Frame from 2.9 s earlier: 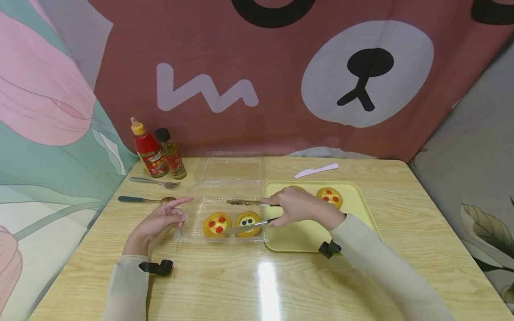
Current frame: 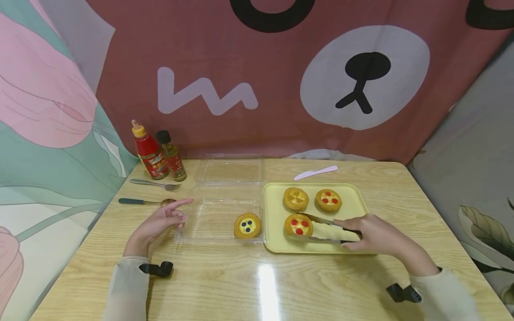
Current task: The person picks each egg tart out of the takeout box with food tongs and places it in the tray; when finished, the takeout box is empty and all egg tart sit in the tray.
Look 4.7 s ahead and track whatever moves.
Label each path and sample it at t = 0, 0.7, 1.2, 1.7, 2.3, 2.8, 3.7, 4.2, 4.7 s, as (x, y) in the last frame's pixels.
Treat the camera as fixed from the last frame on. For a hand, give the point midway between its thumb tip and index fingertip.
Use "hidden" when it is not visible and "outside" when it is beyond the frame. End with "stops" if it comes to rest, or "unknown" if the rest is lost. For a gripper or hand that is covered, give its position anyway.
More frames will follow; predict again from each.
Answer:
metal food tongs with black handle: (339, 233) (343, 226) (301, 211) (278, 211) (274, 214) (273, 217) (321, 212) (375, 231) (380, 240)
egg tart with blueberries: (247, 226) (247, 226) (247, 226) (247, 226) (247, 225) (246, 227) (281, 208) (333, 221) (339, 231)
right hand: (339, 236) (344, 229) (300, 213) (279, 214) (275, 216) (273, 220) (323, 215) (375, 232) (379, 241)

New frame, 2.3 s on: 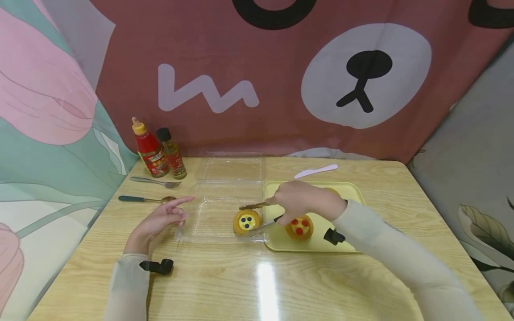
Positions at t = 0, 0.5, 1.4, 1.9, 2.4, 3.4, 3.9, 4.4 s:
metal food tongs with black handle: (275, 212) (273, 215) (322, 210) (375, 229) (380, 239) (414, 226) (392, 213) (388, 217)
egg tart with blueberries: (247, 223) (246, 225) (281, 207) (333, 219) (339, 229) stops
right hand: (275, 214) (273, 218) (323, 213) (375, 230) (379, 240) (413, 223) (398, 208) (393, 212)

